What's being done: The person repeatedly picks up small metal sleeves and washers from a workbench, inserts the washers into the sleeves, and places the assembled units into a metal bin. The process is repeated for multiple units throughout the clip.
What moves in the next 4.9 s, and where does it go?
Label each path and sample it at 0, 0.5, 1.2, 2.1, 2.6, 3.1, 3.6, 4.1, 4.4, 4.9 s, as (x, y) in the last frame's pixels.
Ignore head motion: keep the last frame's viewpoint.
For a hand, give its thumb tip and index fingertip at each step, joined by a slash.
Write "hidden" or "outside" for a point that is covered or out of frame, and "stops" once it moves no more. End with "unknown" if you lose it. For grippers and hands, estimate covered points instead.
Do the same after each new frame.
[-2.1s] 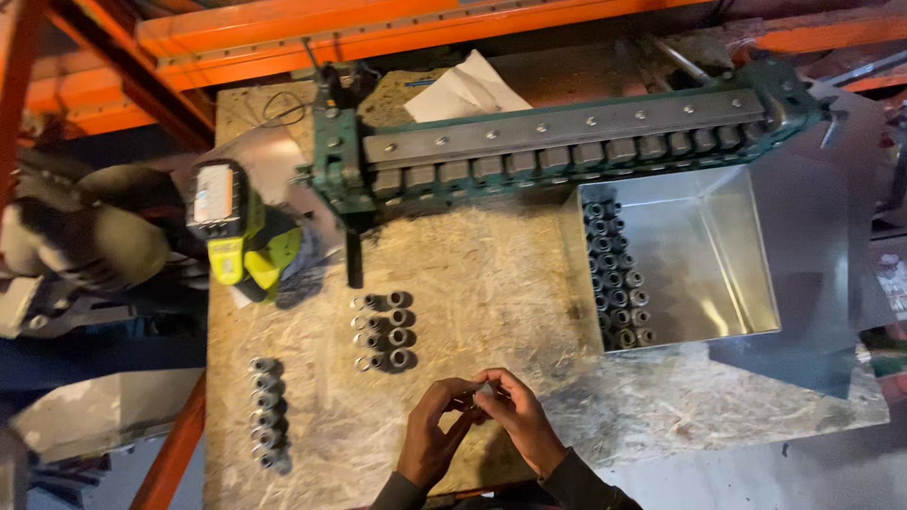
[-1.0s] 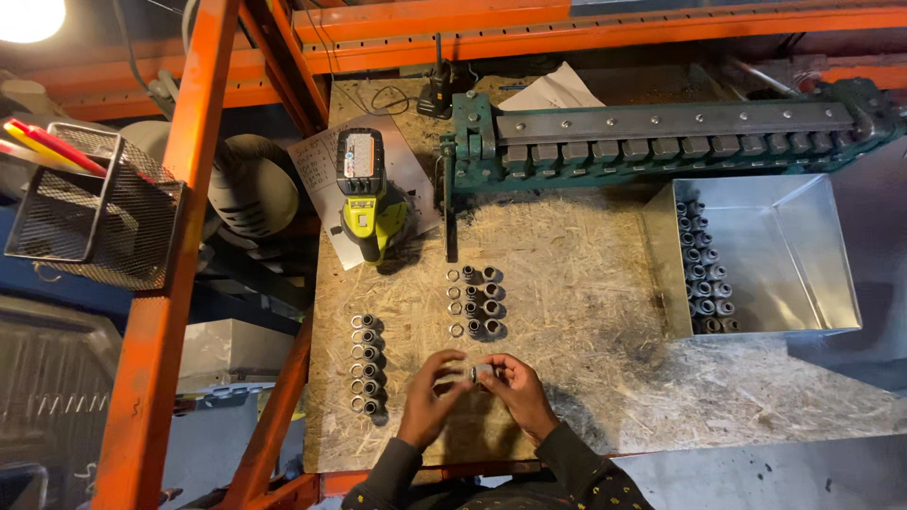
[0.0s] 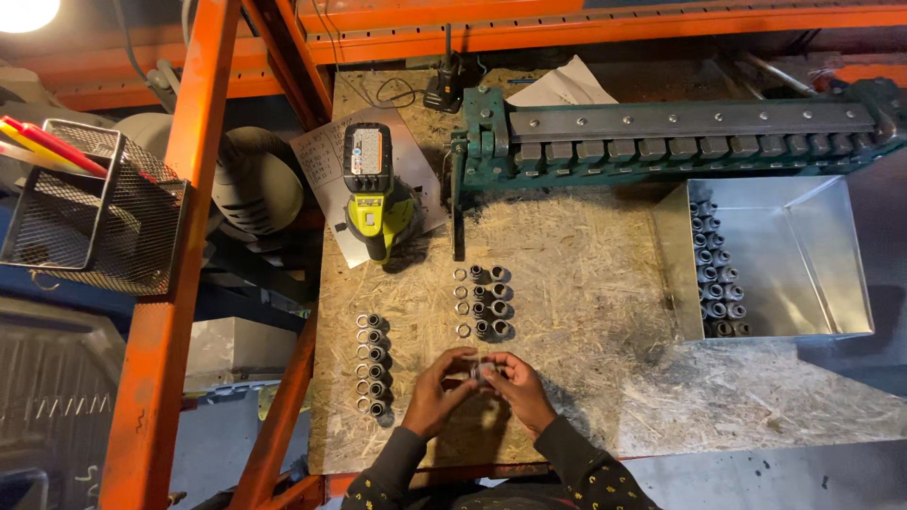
thin metal locknut ring: (473, 373) (478, 371) (475, 369) (470, 358) (467, 346) stops
threaded metal fitting body: (478, 373) (482, 372) (479, 369) (494, 362) (488, 365) (491, 367) (487, 367) (483, 366) (482, 372) (488, 373)
metal hex sleeve: (486, 371) (491, 370) (489, 371) (503, 363) (499, 366) (504, 368) (499, 376) (492, 365) (494, 373) (498, 374)
left hand: (476, 380)/(471, 349) (474, 371)/(475, 367) (472, 377)/(471, 359) (465, 365)/(472, 361) (487, 375)/(492, 357) (488, 371)/(489, 366) (499, 387)/(486, 375) (480, 363)/(484, 368) (481, 364)/(475, 384) (481, 368)/(470, 386)
right hand: (484, 373)/(482, 362) (492, 366)/(489, 357) (491, 366)/(488, 357) (495, 369)/(503, 353) (500, 371)/(500, 354) (505, 368)/(502, 356) (500, 370)/(493, 376) (490, 371)/(493, 359) (495, 375)/(491, 363) (499, 371)/(492, 359)

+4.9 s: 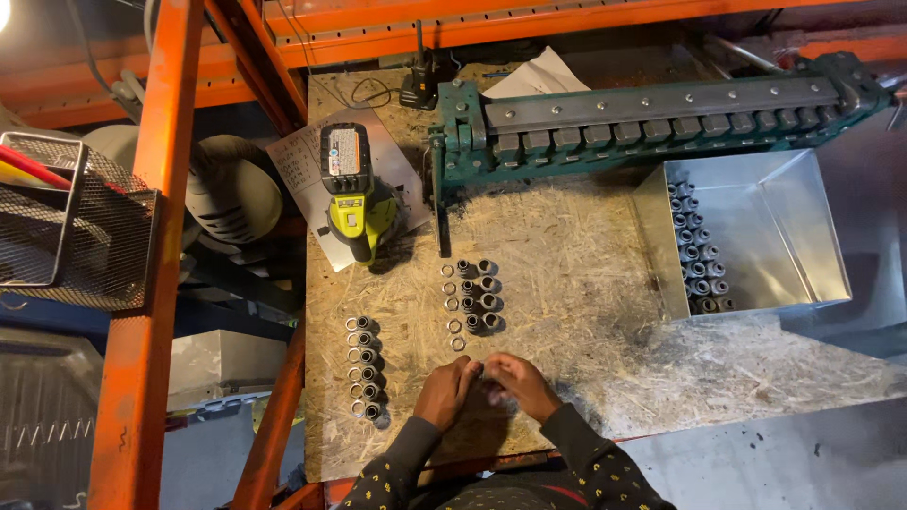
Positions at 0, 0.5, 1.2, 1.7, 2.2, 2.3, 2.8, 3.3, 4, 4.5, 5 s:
threaded metal fitting body: (480, 370) (481, 376) (472, 372) (477, 369) (473, 382) (474, 380) (468, 372) (460, 365) (489, 347) (479, 344) (477, 341)
metal hex sleeve: (490, 370) (488, 374) (482, 372) (489, 369) (486, 382) (486, 380) (492, 370) (497, 343) hidden hidden hidden
left hand: (474, 365)/(464, 384) (475, 368)/(471, 386) (470, 350)/(454, 387) (474, 367)/(469, 373) (474, 367)/(464, 377) (473, 365)/(465, 371) (459, 361)/(460, 376) (461, 372)/(452, 363) (468, 354)/(464, 348) (467, 359)/(467, 335) (469, 358)/(464, 333)
right hand: (491, 367)/(484, 356) (487, 370)/(478, 362) (481, 382)/(482, 362) (490, 379)/(488, 360) (487, 386)/(488, 369) (487, 389)/(486, 371) (487, 381)/(496, 362) (487, 353)/(504, 316) (478, 353)/(487, 338) (471, 353)/(477, 320) (474, 353)/(483, 313)

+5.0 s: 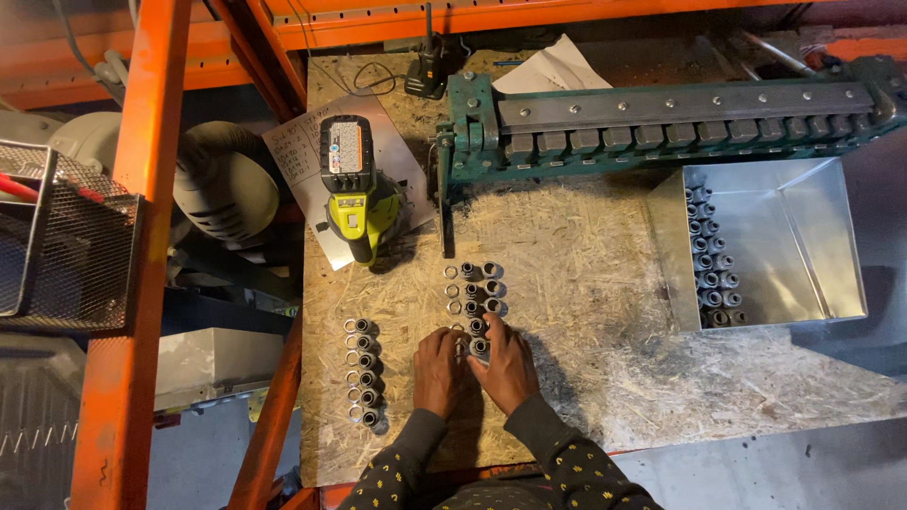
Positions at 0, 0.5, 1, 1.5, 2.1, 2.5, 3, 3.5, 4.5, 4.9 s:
thin metal locknut ring: hidden hidden hidden hidden hidden hidden (569, 400) (509, 393) (478, 402) (473, 395)
threaded metal fitting body: hidden hidden hidden hidden hidden hidden (566, 398) (510, 392) (481, 400) (476, 393)
metal hex sleeve: (735, 316) (735, 316) (735, 316) (730, 317) (746, 315) (680, 352) (571, 397) (515, 391) (489, 400) (485, 393)
left hand: (469, 362)/(465, 336) (463, 381)/(459, 354) (540, 397)/(539, 372) (598, 386)/(598, 376) (598, 395)/(610, 386) (647, 399)/(644, 372) (564, 406)/(571, 392) (507, 401)/(506, 391) (472, 405)/(475, 385) (473, 409)/(467, 377)
right hand: (475, 357)/(486, 317) (585, 352)/(596, 332) (743, 325)/(757, 311) (722, 313)/(723, 315) (737, 313)/(739, 313) (686, 353)/(661, 342) (565, 397)/(554, 387) (508, 399)/(506, 382) (483, 406)/(481, 394) (478, 400)/(478, 384)

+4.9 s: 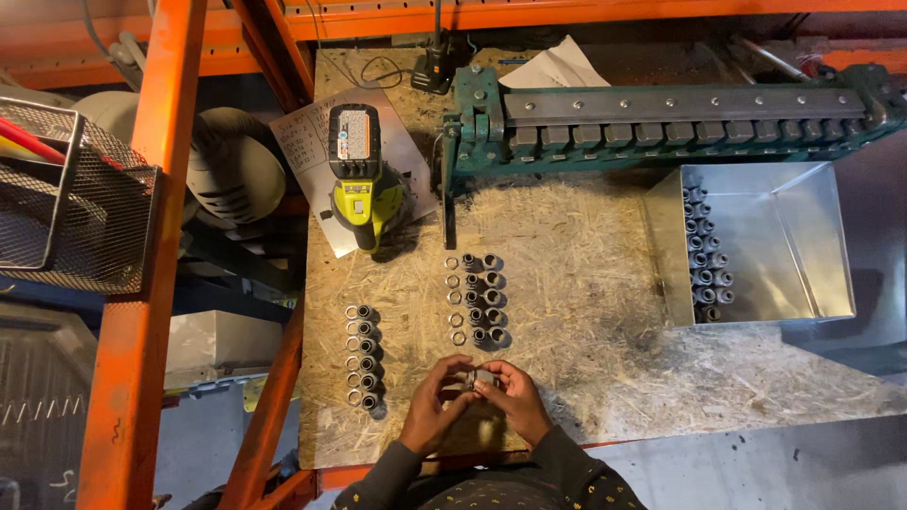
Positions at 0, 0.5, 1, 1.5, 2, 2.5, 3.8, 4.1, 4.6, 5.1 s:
thin metal locknut ring: (472, 378) (470, 376) (471, 381) (464, 374) (464, 362) (461, 356) stops
threaded metal fitting body: (475, 378) (475, 377) (476, 379) (473, 377) (489, 372) (487, 372) (482, 371) (481, 371) (482, 375) (496, 386)
metal hex sleeve: (483, 378) (485, 379) (484, 379) (484, 379) (499, 372) (497, 372) (494, 369) (489, 372) (492, 376) (501, 385)
left hand: (472, 392)/(467, 361) (459, 375)/(461, 362) (469, 384)/(472, 370) (459, 368)/(465, 367) (460, 390)/(465, 361) (453, 365)/(460, 350) (486, 376)/(486, 363) (477, 360)/(473, 379) (489, 386)/(487, 368) (494, 379)/(487, 387)
right hand: (477, 385)/(477, 371) (479, 384)/(477, 368) (481, 383)/(480, 369) (476, 389)/(481, 372) (491, 380)/(494, 364) (487, 378)/(495, 366) (497, 373)/(493, 361) (491, 370)/(486, 365) (498, 375)/(490, 373) (504, 380)/(499, 378)

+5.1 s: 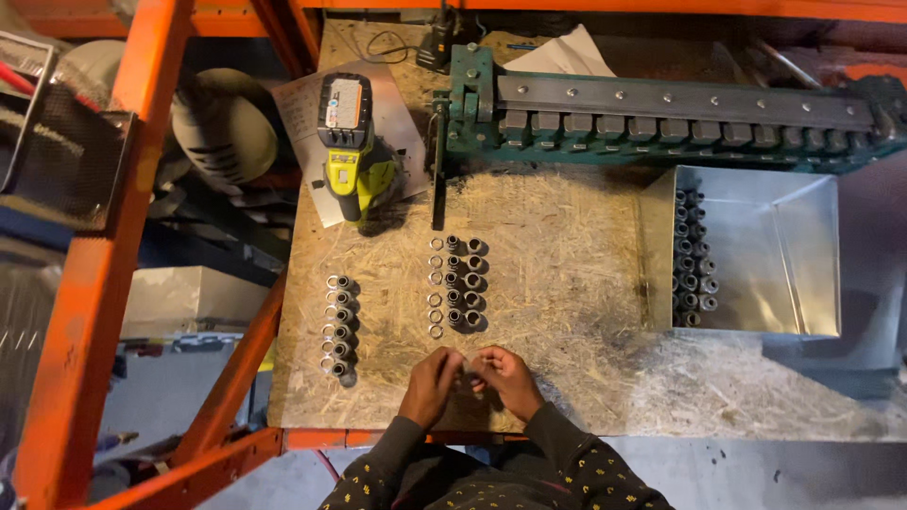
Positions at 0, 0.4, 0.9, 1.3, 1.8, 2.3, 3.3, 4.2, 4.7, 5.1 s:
threaded metal fitting body: (465, 367) (478, 368) (470, 361) (468, 356) (461, 353) (458, 347) (454, 356) (450, 353) (438, 346) (448, 350)
metal hex sleeve: (472, 367) (486, 367) (477, 357) (476, 354) (468, 350) (467, 346) (466, 353) (463, 354) (475, 341) (477, 337)
left hand: (461, 359)/(455, 367) (480, 376)/(483, 360) (475, 366)/(470, 349) (471, 360)/(468, 345) (467, 357)/(464, 348) (463, 352)/(459, 330) (459, 360)/(456, 339) (455, 361)/(454, 344) (430, 347)/(431, 344) (444, 356)/(440, 348)
right hand: (473, 362)/(470, 360) (488, 359)/(485, 363) (481, 349)/(476, 347) (475, 350)/(472, 347) (474, 347)/(467, 340) (474, 349)/(467, 341) (467, 361)/(473, 340) (464, 361)/(476, 330) (467, 350)/(487, 309) (462, 354)/(474, 323)

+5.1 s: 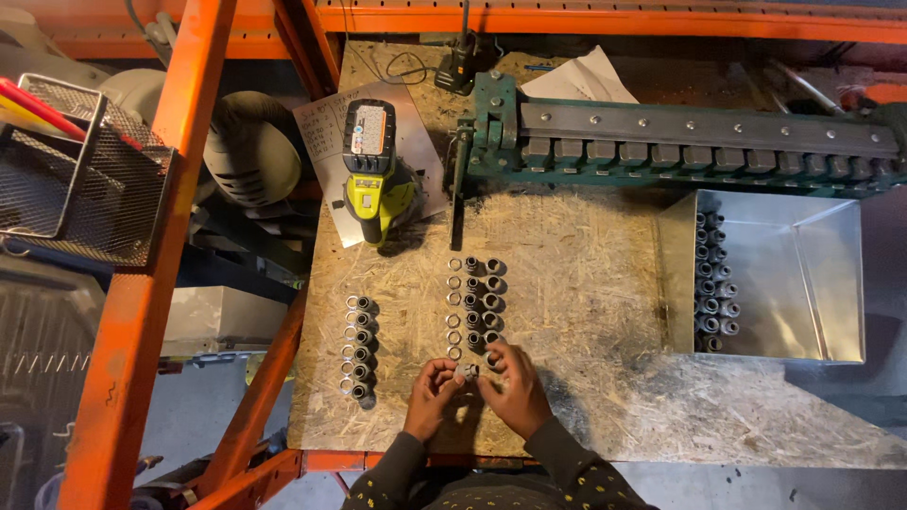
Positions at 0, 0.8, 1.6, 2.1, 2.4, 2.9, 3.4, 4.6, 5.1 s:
assembled metal fitting: (730, 327) (730, 327) (730, 327) (720, 327) (717, 323) (740, 348) (586, 405) (488, 401) (479, 404)
left hand: (461, 377)/(457, 368) (464, 368)/(464, 357) (571, 387)/(570, 396) (685, 399)/(682, 405) (677, 398)/(673, 405) (663, 394)/(665, 390) (583, 413)/(589, 401) (477, 415)/(477, 390) (466, 406)/(466, 388)
right hand: (480, 375)/(492, 344) (469, 367)/(479, 331) (637, 367)/(646, 351) (713, 325)/(730, 323) (715, 322)/(722, 320) (736, 348)/(757, 336) (585, 402)/(567, 392) (484, 405)/(484, 389) (476, 406)/(476, 391)

